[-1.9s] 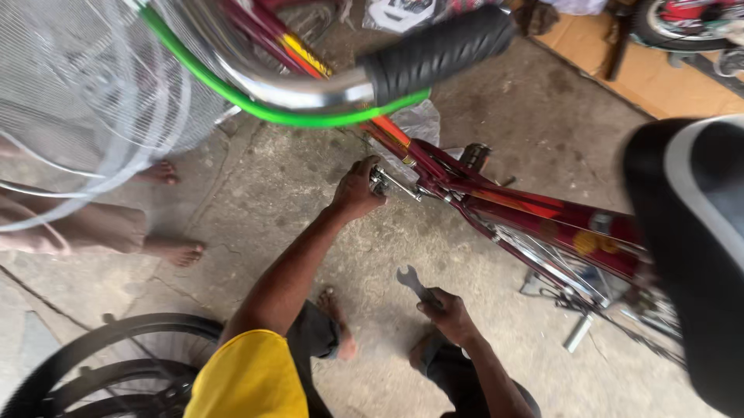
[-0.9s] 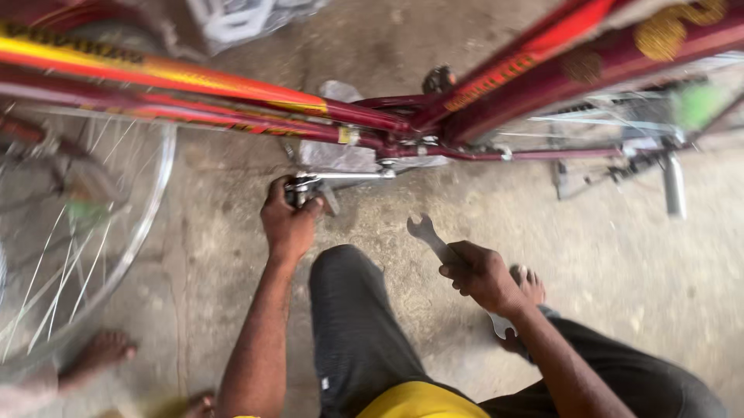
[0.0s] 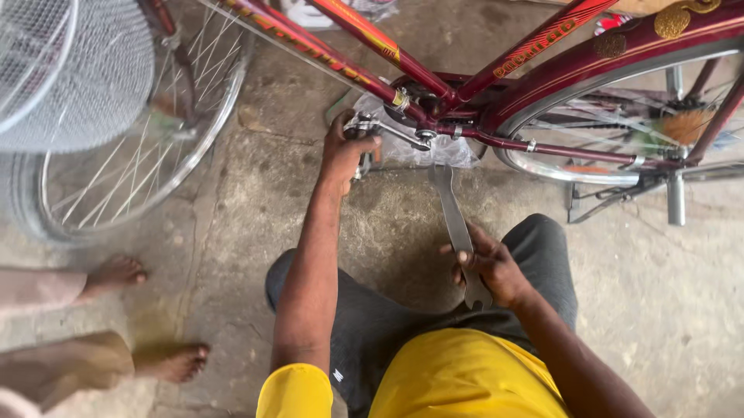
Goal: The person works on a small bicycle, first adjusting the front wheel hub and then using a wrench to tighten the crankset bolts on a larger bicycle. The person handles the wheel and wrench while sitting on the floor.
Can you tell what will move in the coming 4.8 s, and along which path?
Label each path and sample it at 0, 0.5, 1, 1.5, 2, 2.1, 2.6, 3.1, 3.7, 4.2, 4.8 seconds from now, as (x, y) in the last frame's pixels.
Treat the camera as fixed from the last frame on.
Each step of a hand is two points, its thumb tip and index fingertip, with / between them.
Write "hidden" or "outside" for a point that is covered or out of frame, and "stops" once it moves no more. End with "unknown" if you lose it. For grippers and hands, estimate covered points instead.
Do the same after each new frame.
flat steel wrench: (458, 232) (437, 165) (406, 162) (400, 166) (397, 165) (399, 166) (398, 158) (399, 162) (402, 163) (400, 162) (412, 167)
bicycle pedal on chrome crank arm: (360, 146) (363, 137) (345, 155) (346, 161) (348, 163) (350, 165) (348, 158) (348, 159) (346, 159) (349, 156) (342, 150)
left hand: (378, 139)/(358, 109) (390, 135)/(370, 108) (351, 153)/(339, 140) (354, 161)/(340, 147) (358, 166)/(340, 148) (356, 169)/(340, 151) (355, 157)/(342, 149) (353, 157)/(342, 144) (351, 157)/(340, 144) (355, 151)/(343, 136) (359, 139)/(338, 136)
right hand: (461, 256)/(457, 220) (449, 187)/(441, 164) (424, 174)/(414, 157) (416, 172)/(399, 161) (407, 168)/(400, 161) (414, 178)/(406, 164) (402, 168)/(403, 161) (401, 175)/(404, 172) (395, 162)/(396, 157) (408, 174)/(405, 163) (424, 180)/(430, 176)

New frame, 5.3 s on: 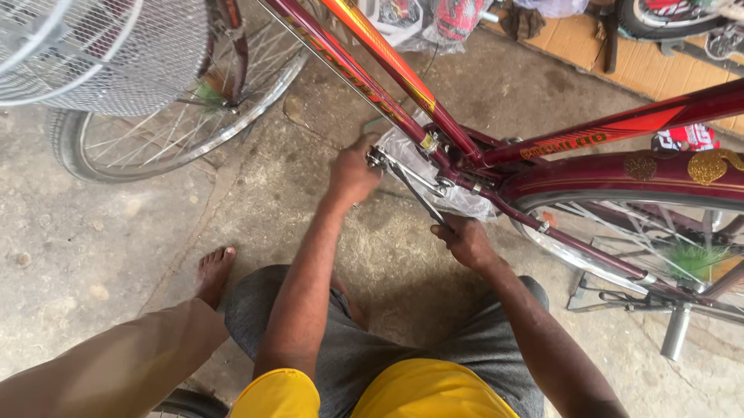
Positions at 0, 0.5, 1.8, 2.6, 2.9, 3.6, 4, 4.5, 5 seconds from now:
flat steel wrench: (432, 211) (422, 206) (421, 202) (418, 205) (425, 208) (418, 200) (422, 214) (436, 235) (456, 218)
bicycle pedal on chrome crank arm: (373, 163) (361, 171) (367, 194) (362, 192) (365, 188) (366, 185) (366, 184) (367, 184) (376, 168)
left hand: (378, 169)/(376, 138) (374, 169)/(358, 154) (382, 185)/(374, 178) (377, 162)/(379, 171) (382, 176)/(374, 168) (384, 181)/(372, 173) (382, 189)/(365, 167) (380, 181)/(366, 172) (388, 172)/(375, 157)
right hand: (434, 229)/(444, 234) (429, 225)/(435, 219) (433, 220)/(435, 212) (428, 224)/(428, 208) (433, 227)/(434, 213) (424, 218)/(423, 203) (429, 226)/(428, 214) (440, 257)/(440, 257) (452, 229)/(449, 224)

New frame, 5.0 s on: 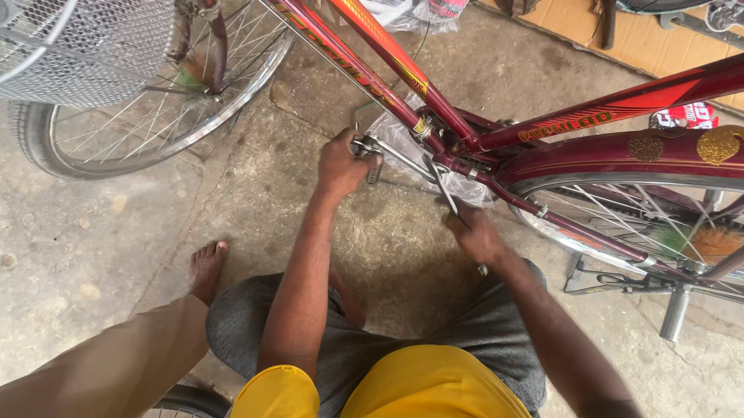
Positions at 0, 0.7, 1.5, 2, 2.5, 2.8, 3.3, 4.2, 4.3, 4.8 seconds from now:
flat steel wrench: (451, 204) (495, 144) (547, 184) (465, 235) (421, 195) (420, 195) (430, 204) (410, 196) (410, 197) (417, 205)
bicycle pedal on chrome crank arm: (367, 156) (397, 148) (510, 224) (386, 189) (375, 179) (378, 185) (399, 197) (375, 182) (378, 184) (389, 190)
left hand: (380, 159)/(365, 145) (409, 156)/(404, 124) (530, 225)/(517, 212) (401, 176)/(389, 174) (383, 169)/(374, 169) (388, 180)/(378, 170) (408, 193)/(398, 177) (398, 186)/(374, 177) (399, 187)/(374, 176) (407, 192)/(390, 180)
right hand: (446, 216)/(443, 210) (457, 146)/(467, 141) (545, 215)/(548, 202) (472, 250)/(468, 235) (432, 204)/(423, 192) (431, 207)/(422, 192) (443, 218)/(432, 199) (405, 194)/(406, 186) (405, 196)/(409, 191) (414, 199)/(418, 198)

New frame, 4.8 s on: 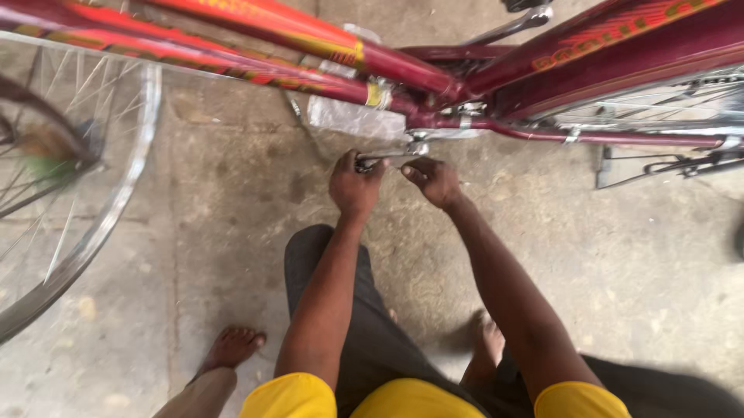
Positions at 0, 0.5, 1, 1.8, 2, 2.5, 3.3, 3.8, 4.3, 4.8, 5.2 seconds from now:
flat steel wrench: (405, 170) (434, 166) (428, 171) (428, 173) (397, 167) (418, 169) (432, 182) (422, 113) (428, 110) (396, 110) (438, 111)
bicycle pedal on chrome crank arm: (365, 167) (369, 172) (363, 167) (363, 169) (357, 167) (356, 167) (324, 169) (327, 147) (328, 155) stops
left hand: (386, 161)/(362, 155) (389, 167)/(373, 160) (382, 160)/(363, 161) (385, 165)/(367, 163) (373, 163)/(352, 158) (373, 162)/(354, 153) (335, 160)/(326, 154) (341, 146)/(328, 136) (342, 150)/(329, 135) (333, 156)/(318, 145) (335, 154)/(319, 138)
right hand: (399, 166)/(401, 160) (465, 171)/(463, 169) (486, 152)/(479, 150) (498, 206)/(493, 188) (417, 146)/(413, 141) (460, 131)/(449, 137) (428, 181)/(435, 180) (406, 129)/(403, 111) (361, 142)/(370, 143) (388, 173)/(392, 171) (435, 162)/(434, 155)

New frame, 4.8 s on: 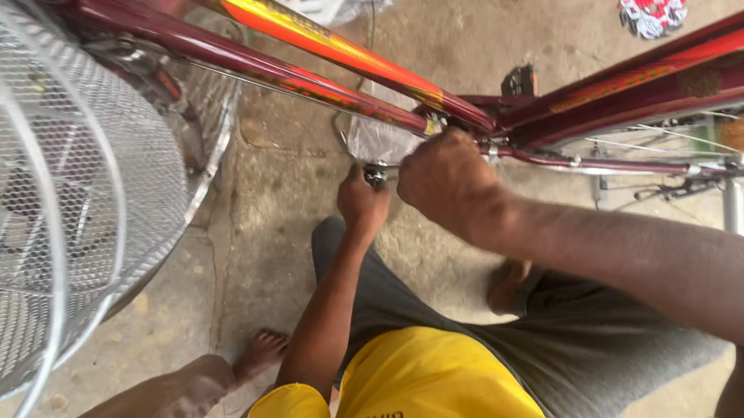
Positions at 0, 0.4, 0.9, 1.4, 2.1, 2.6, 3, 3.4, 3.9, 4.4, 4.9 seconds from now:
flat steel wrench: (451, 139) (477, 142) (441, 181) (426, 177) (425, 180) (422, 174) (418, 173) (420, 176) (419, 173) (419, 177) (387, 178)
left hand: (379, 178)/(368, 169) (382, 176)/(371, 163) (382, 182)/(368, 172) (374, 182)/(363, 168) (373, 178)/(360, 167) (373, 170)/(360, 156) (369, 173)/(357, 159) (368, 177)/(354, 162) (365, 178)/(358, 164) (368, 181)/(357, 162) (379, 185)/(361, 171)
right hand: (438, 184)/(441, 183) (470, 178)/(469, 174) (451, 184)/(462, 186) (428, 186)/(436, 176) (427, 183)/(430, 173) (424, 175)/(428, 167) (422, 174)/(422, 165) (422, 172)/(420, 167) (424, 175)/(420, 166) (421, 177)/(419, 170) (368, 179)/(375, 180)

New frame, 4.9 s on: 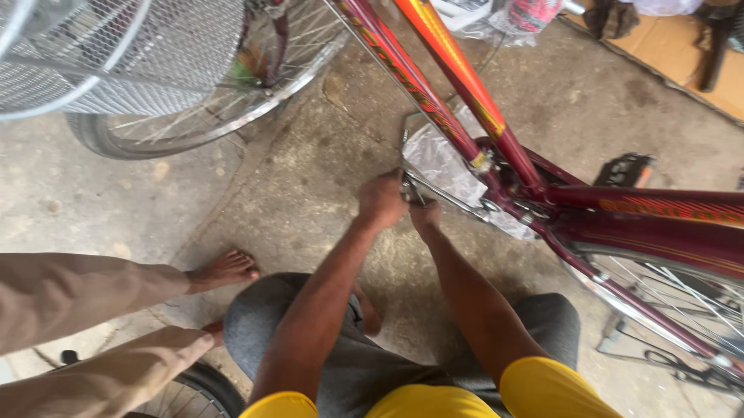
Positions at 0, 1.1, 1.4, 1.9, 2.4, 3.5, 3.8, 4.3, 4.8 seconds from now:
flat steel wrench: (418, 196) (450, 215) (439, 207) (417, 204) (482, 216) (455, 207) (441, 212) (439, 210) (439, 219)
bicycle pedal on chrome crank arm: (403, 189) (400, 183) (400, 184) (402, 180) (414, 172) (402, 180) (404, 187) (405, 193) (395, 184)
left hand: (408, 198)/(401, 176) (399, 188)/(394, 174) (399, 187)/(394, 175) (405, 180)/(399, 167) (420, 177)/(411, 169) (405, 179)/(397, 170) (407, 186)/(400, 173) (409, 195)/(404, 180) (401, 187)/(395, 169)
right hand: (402, 187)/(408, 192) (454, 222)/(456, 212) (439, 206)/(442, 197) (393, 203)/(399, 203) (501, 241)/(504, 224) (463, 221)/(460, 207) (432, 212)/(437, 214) (427, 205)/(432, 206) (431, 224)/(433, 220)

